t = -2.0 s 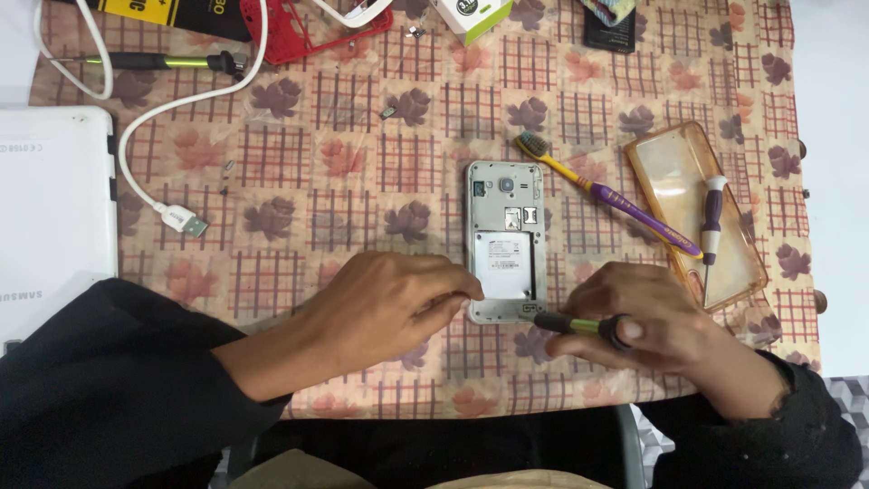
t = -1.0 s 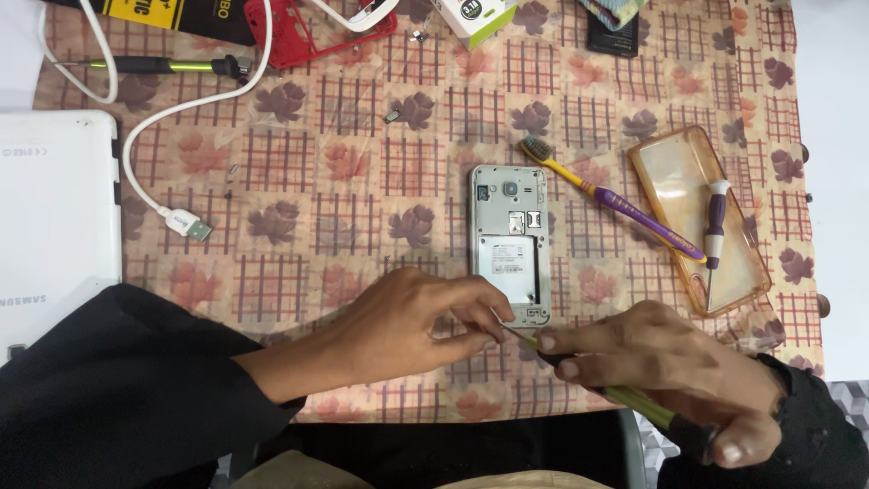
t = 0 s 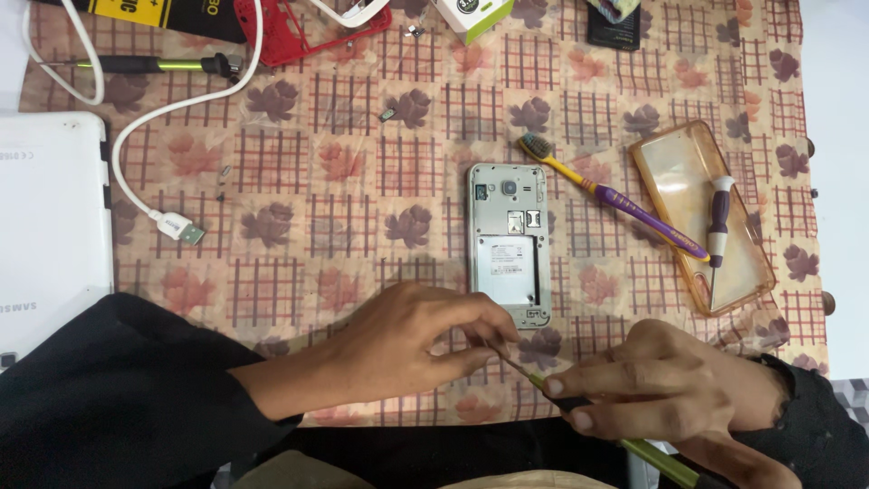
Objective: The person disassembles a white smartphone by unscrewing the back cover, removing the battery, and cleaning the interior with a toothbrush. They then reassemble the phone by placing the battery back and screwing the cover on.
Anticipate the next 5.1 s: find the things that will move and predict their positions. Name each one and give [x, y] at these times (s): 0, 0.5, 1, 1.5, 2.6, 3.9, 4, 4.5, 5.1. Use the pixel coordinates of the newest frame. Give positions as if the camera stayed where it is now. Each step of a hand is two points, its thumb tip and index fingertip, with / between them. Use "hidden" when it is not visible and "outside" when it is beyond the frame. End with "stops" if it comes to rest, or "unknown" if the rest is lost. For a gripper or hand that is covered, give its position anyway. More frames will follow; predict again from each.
green and black precision screwdriver: [611, 429] [607, 429] [630, 333] [609, 328] [595, 332] [594, 343] [592, 349] [597, 337] [590, 328]
left hand: [488, 356]/[502, 338] [489, 361]/[512, 343] [450, 276]/[468, 268] [451, 275]/[470, 266] [404, 293]/[409, 278] [438, 262]/[448, 253] [439, 265]/[447, 254] [444, 275]/[450, 257] [424, 273]/[452, 267]
right hand: [650, 434]/[771, 456] [777, 453]/[587, 408] [605, 344]/[603, 316] [574, 335]/[624, 320] [618, 339]/[632, 325] [601, 378]/[618, 351] [611, 382]/[607, 365] [586, 360]/[608, 335] [589, 342]/[599, 334]

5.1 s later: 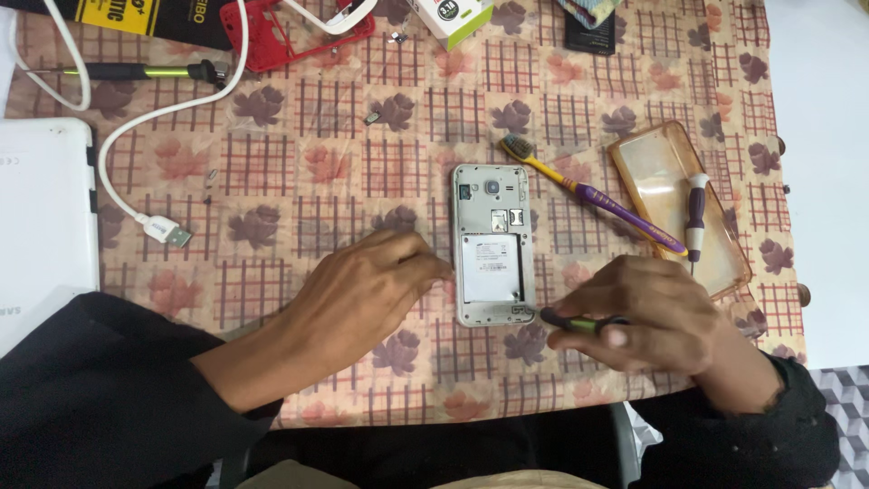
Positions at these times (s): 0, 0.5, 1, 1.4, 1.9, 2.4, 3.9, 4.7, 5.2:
green and black precision screwdriver: [576, 323] [565, 322] [597, 345] [583, 363] [578, 370] [580, 359] [557, 339] [556, 346] [549, 355]
left hand: [413, 275]/[440, 268] [430, 277]/[441, 271] [464, 311]/[477, 283] [470, 338]/[490, 303] [469, 338]/[493, 308] [459, 307]/[474, 279] [444, 285]/[457, 261] [441, 286]/[451, 267] [471, 428]/[525, 458]
right hand: [575, 337]/[584, 328] [571, 334]/[586, 319] [676, 370]/[576, 328] [675, 408]/[575, 359] [675, 405]/[563, 369] [659, 392]/[554, 344] [613, 352]/[539, 329] [613, 362]/[539, 334] [595, 374]/[523, 338]

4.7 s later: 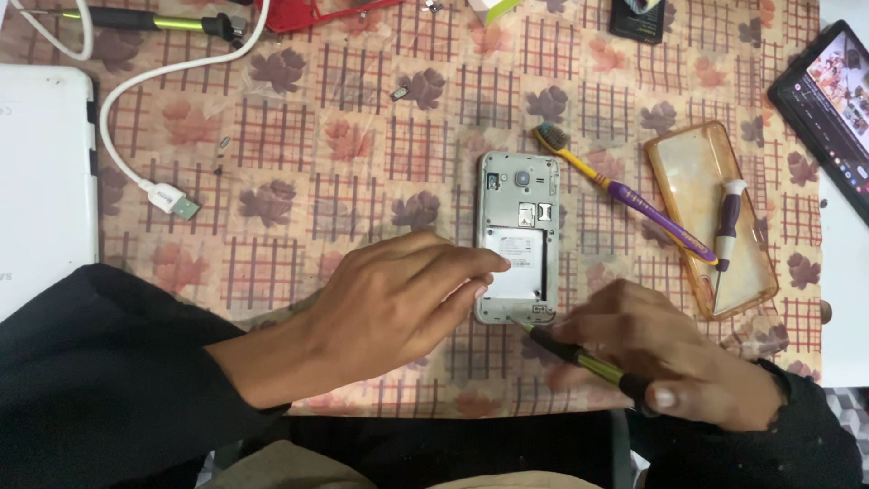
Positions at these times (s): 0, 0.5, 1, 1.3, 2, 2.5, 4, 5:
green and black precision screwdriver: [587, 359] [581, 368] [577, 370] [571, 362] [572, 346] [579, 342] [580, 340] [561, 362]
left hand: [473, 286]/[486, 267] [500, 441]/[566, 484] [504, 409]/[547, 443] [500, 412]/[538, 403] [507, 393]/[524, 332] [477, 319]/[508, 310] [329, 241]/[384, 226] [314, 238]/[355, 233]
right hand: [651, 383]/[567, 343] [634, 394]/[551, 346] [616, 409]/[549, 345] [615, 393]/[552, 332] [586, 365]/[550, 336] [546, 370]/[610, 353] [534, 360]/[637, 351] [607, 397]/[536, 340]

